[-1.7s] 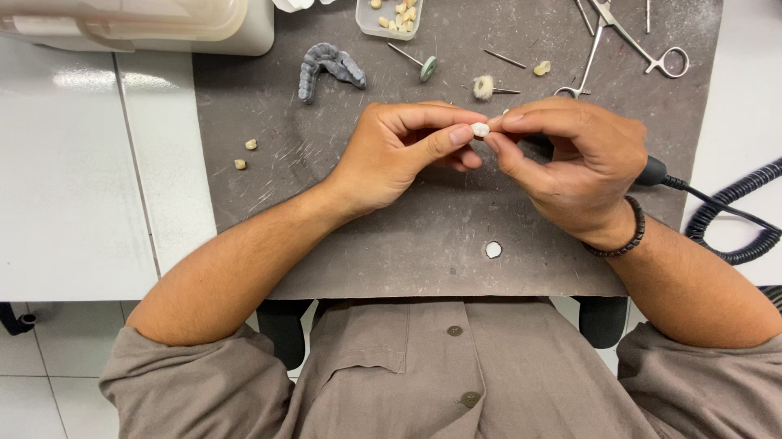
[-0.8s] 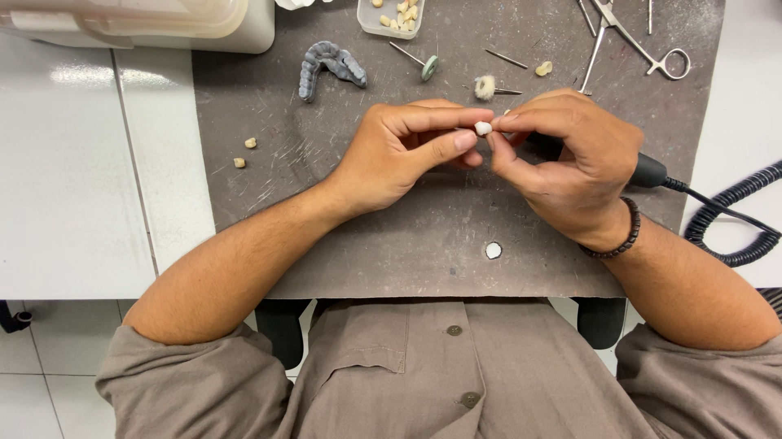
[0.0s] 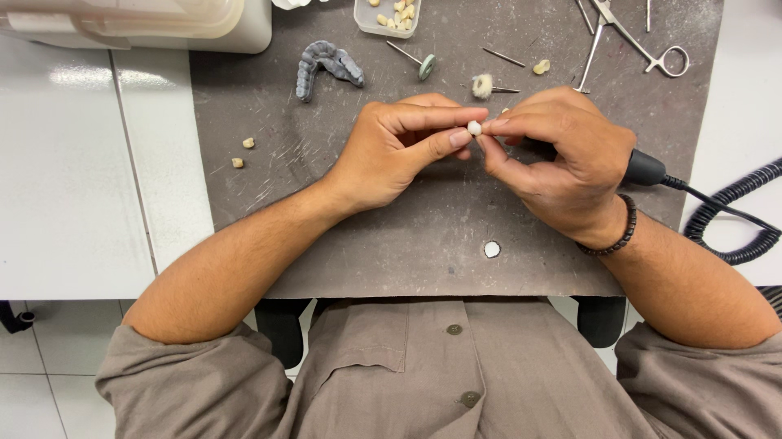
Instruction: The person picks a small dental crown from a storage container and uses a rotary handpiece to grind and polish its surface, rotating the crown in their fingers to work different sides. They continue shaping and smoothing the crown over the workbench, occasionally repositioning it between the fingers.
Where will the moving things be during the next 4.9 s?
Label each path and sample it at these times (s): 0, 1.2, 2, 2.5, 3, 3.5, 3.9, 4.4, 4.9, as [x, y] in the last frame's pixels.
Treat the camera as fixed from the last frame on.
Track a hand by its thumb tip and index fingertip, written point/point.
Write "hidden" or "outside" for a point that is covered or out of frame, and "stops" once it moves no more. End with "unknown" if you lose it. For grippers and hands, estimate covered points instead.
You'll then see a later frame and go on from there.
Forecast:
white dental crown: [474, 128] [453, 151] stops
clear plastic box of crowns: [387, 15] [444, 37] [465, 129] [460, 127] [451, 109] stops
left hand: [462, 139]/[483, 115] [406, 101]/[422, 73] [463, 176]/[469, 66] [459, 176]/[464, 58] [452, 157]/[440, 36] [453, 153]/[446, 36] [457, 160]/[453, 43] [453, 158]/[451, 38] [451, 157]/[444, 37]
right hand: [484, 130]/[501, 121] [472, 121]/[477, 88] [481, 178]/[490, 57] [476, 174]/[483, 56] [472, 154]/[492, 53] [474, 150]/[481, 91] [465, 164]/[473, 132] [464, 159]/[476, 86] [461, 165]/[475, 110]

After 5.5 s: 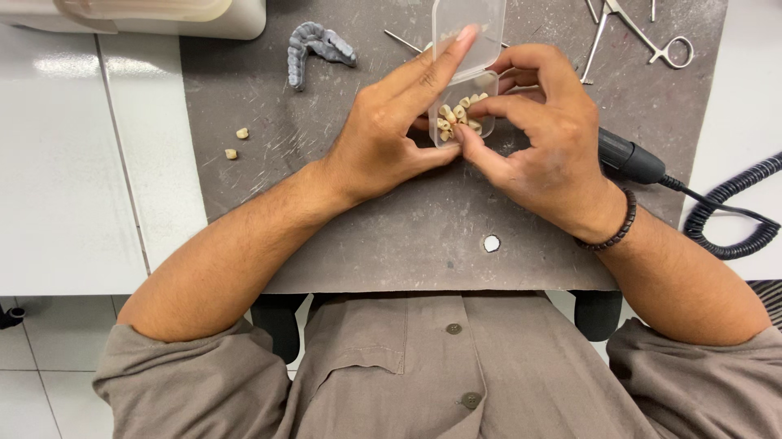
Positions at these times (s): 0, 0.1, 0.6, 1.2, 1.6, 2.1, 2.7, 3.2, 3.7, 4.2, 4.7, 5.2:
clear plastic box of crowns: [464, 106] [464, 106] [460, 107] [460, 107] [456, 99] [456, 99] [452, 95] [410, 34] [379, 16] [366, 7] [360, 12] [360, 12]
yellowish dental crown: hidden hidden hidden hidden [527, 71] [559, 65] [541, 106] [535, 122] [539, 139] [552, 108] [501, 130] [486, 128]
pale green polishing wheel bur: [423, 50] [423, 50] [423, 50] [423, 50] [423, 50] [423, 50] [423, 50] [423, 50] [423, 50] [401, 78] stops
left hand: [457, 139]/[463, 44] [462, 144]/[465, 46] [461, 152]/[467, 43] [463, 151]/[464, 45] [462, 151]/[450, 28] [463, 152]/[451, 31] [466, 152]/[442, 14] [427, 72]/outside [405, 44]/outside [385, 22]/outside [459, 142]/[475, 110] [470, 144]/[484, 119]
right hand: [463, 126]/[479, 113] [464, 124]/[477, 111] [472, 127]/[481, 112] [473, 127]/[484, 113] [541, 72]/[535, 75] [583, 62]/[570, 54] [555, 123]/[548, 103] [549, 137]/[537, 121] [554, 151]/[539, 134] [580, 100]/[540, 117] [518, 136]/[508, 123] [499, 138]/[494, 126]

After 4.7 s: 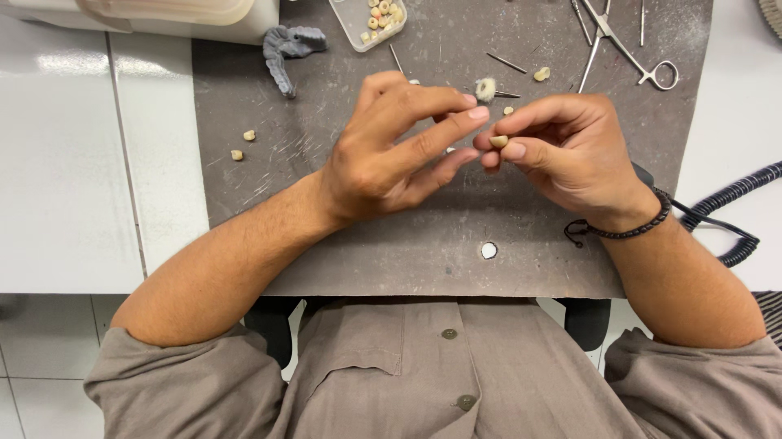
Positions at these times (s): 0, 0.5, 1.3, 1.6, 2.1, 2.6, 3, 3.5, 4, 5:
yellowish dental crown: [499, 141] [485, 139] [485, 139] [484, 142] [482, 147] [483, 144] [484, 141] [485, 138] [487, 146] [485, 146]
left hand: [460, 151]/[477, 120] [470, 153]/[485, 130] [472, 152]/[489, 131] [472, 156]/[482, 130] [473, 157]/[483, 132] [475, 163]/[480, 141] [469, 162]/[480, 143] [469, 147]/[480, 126] [474, 154]/[482, 137] [465, 156]/[478, 135]
right hand: [515, 147]/[505, 135] [496, 149]/[492, 137] [498, 141]/[501, 115] [497, 142]/[509, 114] [494, 143]/[517, 109] [499, 147]/[528, 137] [497, 138]/[539, 122] [522, 132]/[551, 116] [498, 148]/[510, 130] [491, 154]/[497, 137]

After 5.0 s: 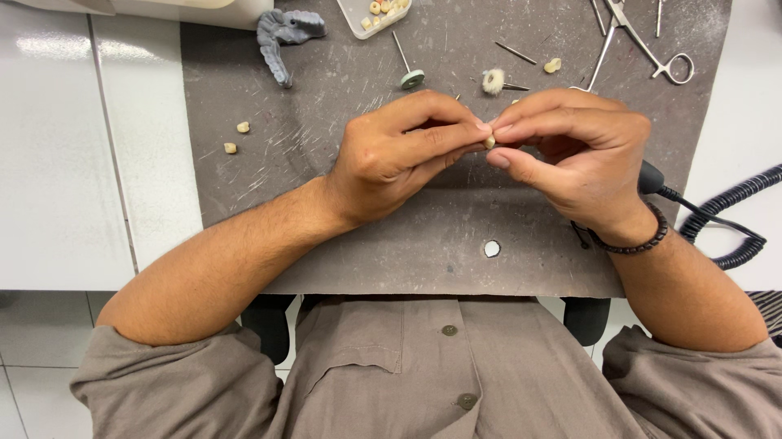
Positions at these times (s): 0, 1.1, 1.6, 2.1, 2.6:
left hand: [470, 151]/[484, 131] [480, 154]/[496, 132] [478, 159]/[501, 139] [477, 158]/[495, 138] [460, 153]/[480, 139]
right hand: [496, 149]/[503, 132] [497, 149]/[514, 129] [500, 163]/[519, 138] [498, 163]/[517, 137] [509, 164]/[522, 123]

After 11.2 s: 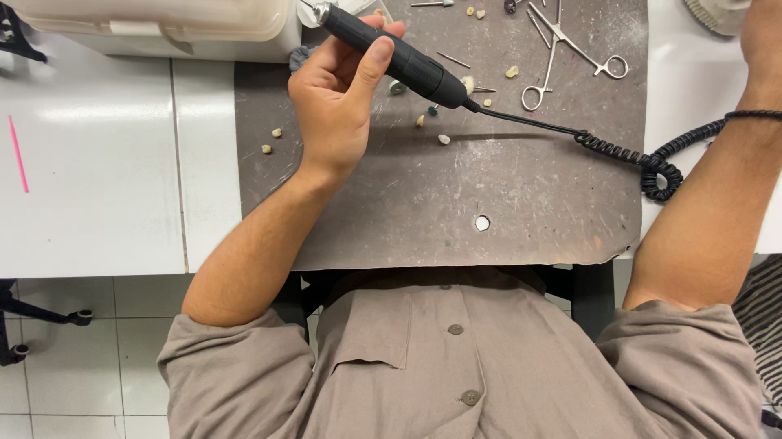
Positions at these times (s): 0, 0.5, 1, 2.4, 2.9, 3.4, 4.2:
yellowish dental crown: [419, 121] [419, 121] [419, 121] [419, 121] [419, 121] [432, 125] [456, 132]
black rotary handpiece: [393, 57] [396, 64] [408, 71] hidden hidden hidden [593, 139]
left hand: [380, 50]/[380, 21] [393, 59]/[390, 29] [418, 85]/[409, 43] [421, 99]/[411, 84] [418, 91]/[409, 74] [421, 125]/[422, 115] [454, 146]/[448, 84]

